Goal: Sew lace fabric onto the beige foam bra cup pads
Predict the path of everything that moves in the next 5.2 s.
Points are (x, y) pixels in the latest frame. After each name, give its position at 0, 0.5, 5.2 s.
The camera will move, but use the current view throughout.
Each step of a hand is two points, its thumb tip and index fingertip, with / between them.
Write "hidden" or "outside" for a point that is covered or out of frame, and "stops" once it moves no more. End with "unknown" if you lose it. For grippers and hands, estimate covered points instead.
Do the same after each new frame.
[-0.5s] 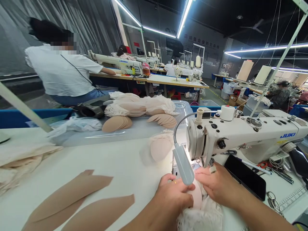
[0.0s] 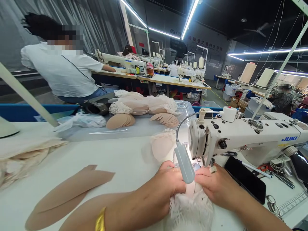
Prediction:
lace-covered foam bra cup: (192, 199) (190, 191) (188, 178)
right hand: (205, 181)/(197, 188) (211, 179)/(203, 184) (202, 181)/(201, 189)

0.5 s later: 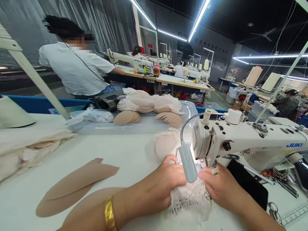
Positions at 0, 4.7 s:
lace-covered foam bra cup: (191, 191) (189, 178)
left hand: (174, 194)/(181, 194) (183, 184)/(187, 187)
right hand: (212, 181)/(203, 185) (203, 182)/(202, 191)

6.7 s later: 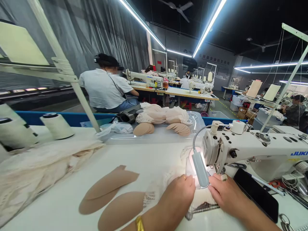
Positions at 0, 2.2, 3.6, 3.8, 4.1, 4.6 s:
orange thread snips: hidden (235, 219) (237, 202) (233, 208) outside outside
sheer white lace piece: hidden (123, 211) outside outside outside outside
left hand: (184, 191)/(190, 196) (128, 178)/(134, 179) unknown
right hand: (212, 185)/(210, 191) outside/(173, 215) (232, 199)/(229, 202) (233, 203)/(230, 213) outside (229, 218)/(223, 206)

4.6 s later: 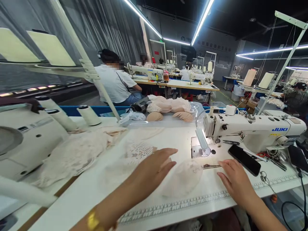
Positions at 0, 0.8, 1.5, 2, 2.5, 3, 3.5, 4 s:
orange thread snips: (213, 176) (235, 173) stops
sheer white lace piece: (184, 180) (193, 194) (194, 187) (191, 188) (192, 185) (191, 191) (184, 148) (192, 161)
beige foam pad: hidden hidden hidden (140, 150) (156, 165) (182, 189) (176, 143) (190, 165)
beige foam pad: (155, 166) (155, 166) (168, 147) (169, 144) stops
white patterned lace fabric: (137, 156) (137, 156) (132, 163) (104, 167) (111, 165) stops
left hand: (172, 159)/(173, 152) (194, 179)/(185, 181) (160, 150)/(163, 143) (121, 142)/(127, 138) unknown
right hand: (221, 172)/(217, 166) (203, 169)/(203, 177) (199, 160)/(202, 168) (198, 164)/(200, 172) (202, 156)/(200, 164) (197, 175)/(194, 178) (199, 158)/(190, 163) (205, 158)/(202, 165)

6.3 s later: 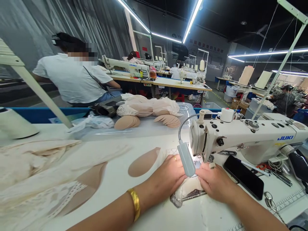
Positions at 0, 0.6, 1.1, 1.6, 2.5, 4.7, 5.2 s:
sheer white lace piece: (185, 176) (172, 191) (151, 218) outside outside (190, 192) (190, 191)
beige foam pad: hidden (169, 199) outside outside outside (190, 183) (188, 177)
left hand: (187, 171)/(190, 177) (153, 204)/(168, 188) outside/(159, 218) outside/(154, 196) (168, 218)/(174, 223) unknown
right hand: (202, 177)/(195, 179) (179, 190)/(184, 173) outside/(183, 199) outside/(196, 188) outside/(192, 193) (204, 185)/(196, 195) (206, 187)/(202, 195)

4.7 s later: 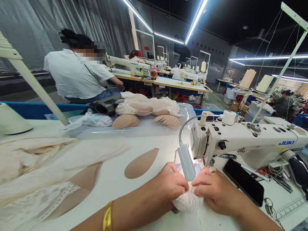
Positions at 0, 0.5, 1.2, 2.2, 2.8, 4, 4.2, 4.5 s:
sheer white lace piece: (189, 196) (189, 195) (195, 185) (191, 182) (194, 180) (196, 178) (196, 178) (193, 180)
beige foam pad: (189, 186) (187, 180) (186, 171) (189, 194) (192, 187) (193, 185) (193, 185) (189, 182)
right hand: (204, 189)/(195, 199) (205, 191)/(201, 200) (209, 176)/(201, 177) (208, 180)/(202, 189) (206, 181)/(196, 183) (209, 173)/(201, 173) (209, 173)/(201, 174) (205, 186)/(203, 194)

